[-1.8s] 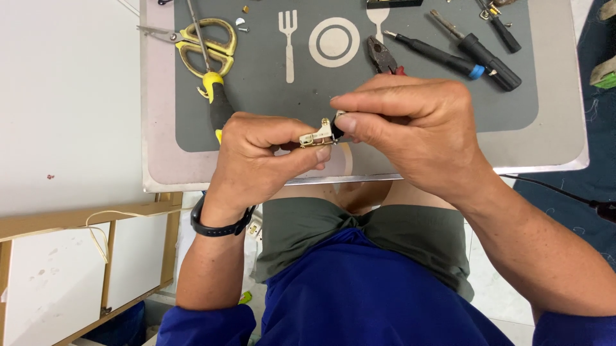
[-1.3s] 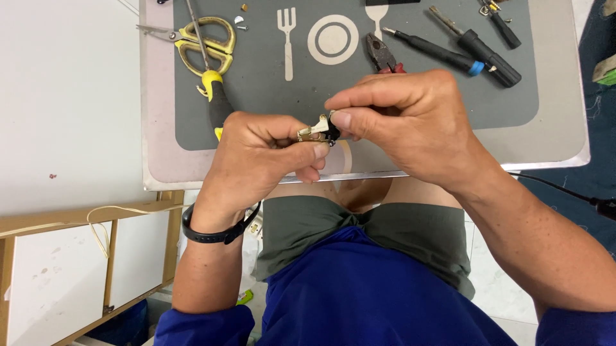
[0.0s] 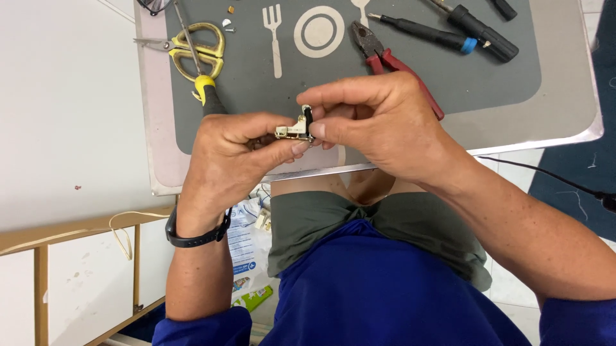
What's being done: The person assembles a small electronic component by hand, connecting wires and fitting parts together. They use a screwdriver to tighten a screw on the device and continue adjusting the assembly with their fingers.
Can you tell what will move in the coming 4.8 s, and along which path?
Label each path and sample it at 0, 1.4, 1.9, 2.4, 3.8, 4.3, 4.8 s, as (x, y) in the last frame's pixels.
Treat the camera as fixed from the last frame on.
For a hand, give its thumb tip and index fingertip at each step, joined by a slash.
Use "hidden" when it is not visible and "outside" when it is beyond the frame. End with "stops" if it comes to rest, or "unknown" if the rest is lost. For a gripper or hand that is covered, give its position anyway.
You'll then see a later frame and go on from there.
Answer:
brass switch frame with white plastic lever: (292, 130) (324, 91) (322, 77) (321, 81) (296, 80) stops
black plastic switch toggle: (307, 117) (336, 97) (341, 84) (337, 84) (333, 78) (347, 79) (331, 95)
small wire spring: hidden hidden hidden hidden (329, 87) (339, 88) (329, 105)
left hand: (306, 144)/(305, 136) (320, 104)/(321, 83) (319, 83)/(319, 71) (322, 89)/(322, 66) (292, 84)/(301, 73) (331, 92)/(336, 89) (312, 96)/(313, 116)
right hand: (312, 127)/(299, 100) (340, 92)/(335, 77) (346, 79)/(346, 75) (339, 73)/(331, 60) (338, 74)/(330, 63) (347, 77)/(343, 67) (331, 94)/(325, 76)

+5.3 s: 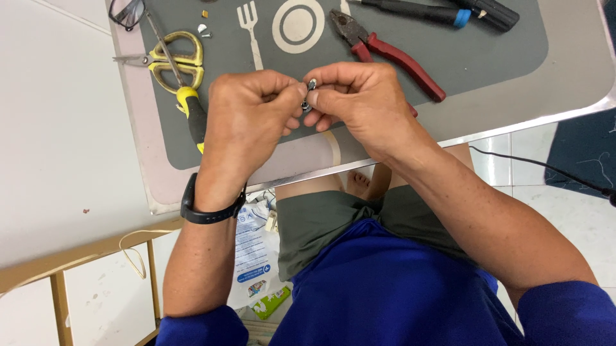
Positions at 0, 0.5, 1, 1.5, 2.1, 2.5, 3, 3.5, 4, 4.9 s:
black plastic switch toggle: (309, 95) (307, 86) (307, 82) (306, 86) (301, 97) (299, 103) (301, 101) (304, 92) (305, 97) (304, 99)
small wire spring: (306, 106) hidden hidden hidden (299, 107) (296, 111) (298, 107) (291, 110) (285, 112) (296, 108)
left hand: (300, 87)/(305, 106) (297, 100)/(300, 87) (309, 107)/(307, 103) (292, 110)/(299, 106) (290, 110)/(295, 115) (291, 111)/(290, 124) (293, 103)/(291, 112) (284, 113)/(273, 122) (283, 103)/(283, 112) (287, 110)/(280, 76)
right hand: (307, 96)/(300, 89) (304, 90)/(300, 77) (309, 80)/(306, 68) (313, 77)/(306, 73) (306, 84)/(295, 78) (305, 92)/(293, 92) (307, 89)/(297, 92) (316, 81)/(305, 81) (313, 85)/(302, 86) (311, 88)/(299, 85)

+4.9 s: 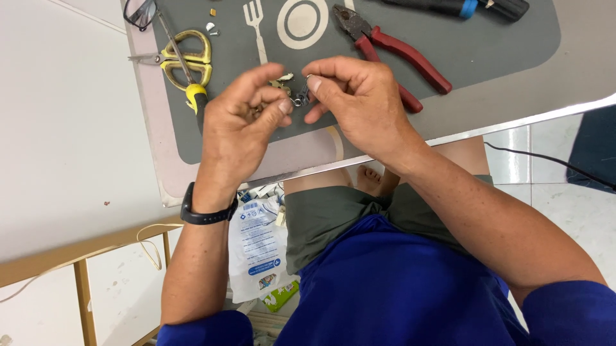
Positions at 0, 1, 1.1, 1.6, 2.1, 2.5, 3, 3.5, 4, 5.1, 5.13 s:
black plastic switch toggle: (304, 92) (309, 91) (307, 90) (307, 91) (305, 94) (309, 90) (313, 111) (308, 111) (323, 125) (310, 131) (310, 131)
small wire spring: (296, 101) (301, 103) (301, 103) (303, 104) (299, 104) (305, 101) (317, 116) (315, 120) (330, 131) (320, 128) (320, 128)
left hand: (288, 103)/(281, 69) (297, 104)/(286, 105) (297, 110)/(287, 110) (302, 117)/(298, 110) (305, 114)/(316, 125) (295, 121)/(301, 117) (306, 118)/(305, 111) (310, 122)/(306, 102) (324, 136)/(318, 116) (318, 146)/(317, 122) (316, 142)/(318, 125)
right hand: (310, 81)/(299, 78) (306, 95)/(300, 83) (305, 98)/(299, 73) (305, 95)/(301, 76) (302, 96)/(301, 83) (308, 93)/(301, 67) (306, 102)/(312, 92) (320, 122)/(310, 96) (330, 121)/(333, 112) (328, 134)/(330, 142) (328, 135)/(329, 143)

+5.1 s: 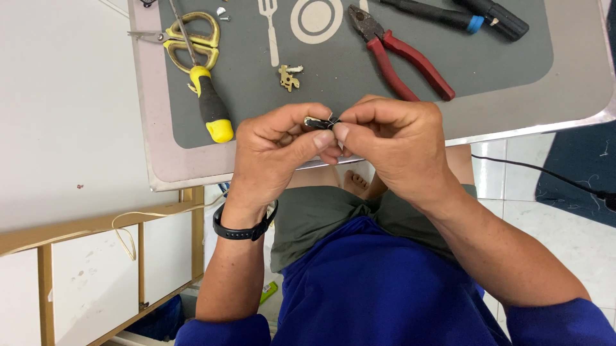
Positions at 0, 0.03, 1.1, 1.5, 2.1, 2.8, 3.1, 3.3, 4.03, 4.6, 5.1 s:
brass switch frame with white plastic lever: (289, 78) (289, 78) (289, 78) (289, 78) (300, 77) (308, 99) (304, 100) (325, 106) (336, 105) (335, 106) (345, 108)
black plastic switch toggle: (321, 123) (321, 123) (341, 112) (338, 96) (351, 76) (351, 78) (346, 75) (341, 83) (339, 92) (338, 94) (342, 88)
small wire spring: (332, 121) (332, 121) (342, 111) (345, 95) (360, 78) (359, 79) (354, 76) (350, 84) (348, 93) (346, 97) (352, 90)
left hand: (328, 138)/(329, 115) (327, 134)/(330, 118) (332, 105)/(344, 106) (273, 92)/(270, 72) (290, 85)/(296, 78) (314, 110)/(308, 102) (300, 111)/(311, 99) (320, 114)/(330, 101) (333, 112)/(336, 98) (332, 115)/(326, 101) (345, 110)/(334, 98)
right hand: (338, 128)/(340, 136) (338, 129)/(340, 136) (345, 114)/(342, 123) (350, 98)/(346, 109) (367, 83)/(360, 84) (366, 83)/(358, 86) (362, 82)/(354, 85) (355, 91)/(349, 95) (352, 99)/(350, 94) (349, 108)/(344, 98) (351, 98)/(351, 93)

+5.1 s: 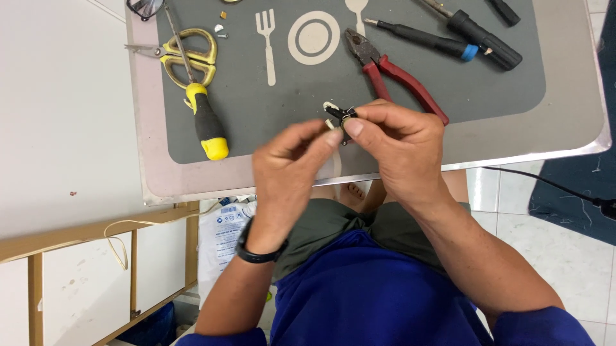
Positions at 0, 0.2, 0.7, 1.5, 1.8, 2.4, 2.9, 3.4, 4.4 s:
brass switch frame with white plastic lever: (340, 132) (334, 135) (337, 135) (343, 136) (347, 136) (345, 134) (339, 134) (334, 143) (339, 147)
black plastic switch toggle: (338, 112) (335, 116) (342, 120) (342, 117) (342, 117) (339, 122) (336, 121) (333, 128) (351, 126)
left hand: (340, 134)/(330, 121) (323, 119)/(312, 98) (329, 115)/(341, 108) (328, 124)/(343, 121) (334, 128)/(347, 132) (337, 139)/(350, 130) (335, 135)/(343, 124) (326, 132)/(337, 137) (344, 158)/(348, 120)
right hand: (347, 123)/(347, 117) (342, 124)/(341, 120) (343, 125)/(343, 125) (349, 120)/(345, 114) (349, 120)/(341, 115) (347, 123)/(343, 110) (338, 125)/(329, 108) (334, 130)/(333, 133) (348, 141)/(338, 126)

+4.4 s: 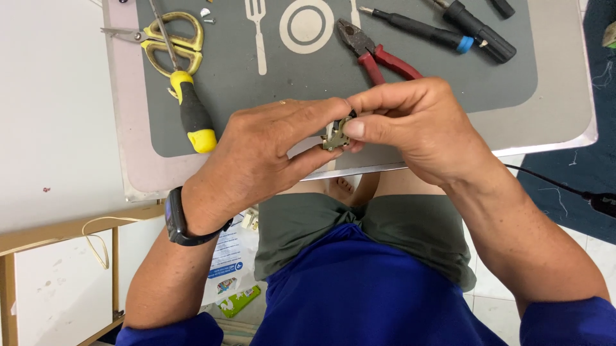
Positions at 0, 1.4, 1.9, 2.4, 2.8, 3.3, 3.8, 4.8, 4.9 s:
brass switch frame with white plastic lever: (336, 136) (473, 120) (518, 102) (445, 99) (336, 104) (325, 115) (313, 125) (306, 143) hidden
black plastic switch toggle: (348, 115) (492, 100) (544, 86) (462, 80) (343, 86) (330, 97) (316, 106) hidden hidden
small black screwdriver: (501, 7) (501, 7) (502, 11) (410, 33) (273, 65) (283, 100) (262, 125) (264, 119) (269, 122)
left hand: (341, 148)/(346, 108) (345, 7)/outside outside/(481, 4) outside (307, 78)/(293, 64) (299, 101)/(301, 94) (283, 121)/(280, 113) (286, 125)/(277, 121) (287, 128)/(280, 125)
right hand: (345, 130)/(334, 115) (499, 108)/(492, 100) (550, 96)/(537, 92) (473, 92)/(461, 94) (352, 94)/(348, 106) (328, 105)/(318, 107) (317, 112)/(313, 120) (315, 130)/(304, 136) (321, 131)/(313, 138)

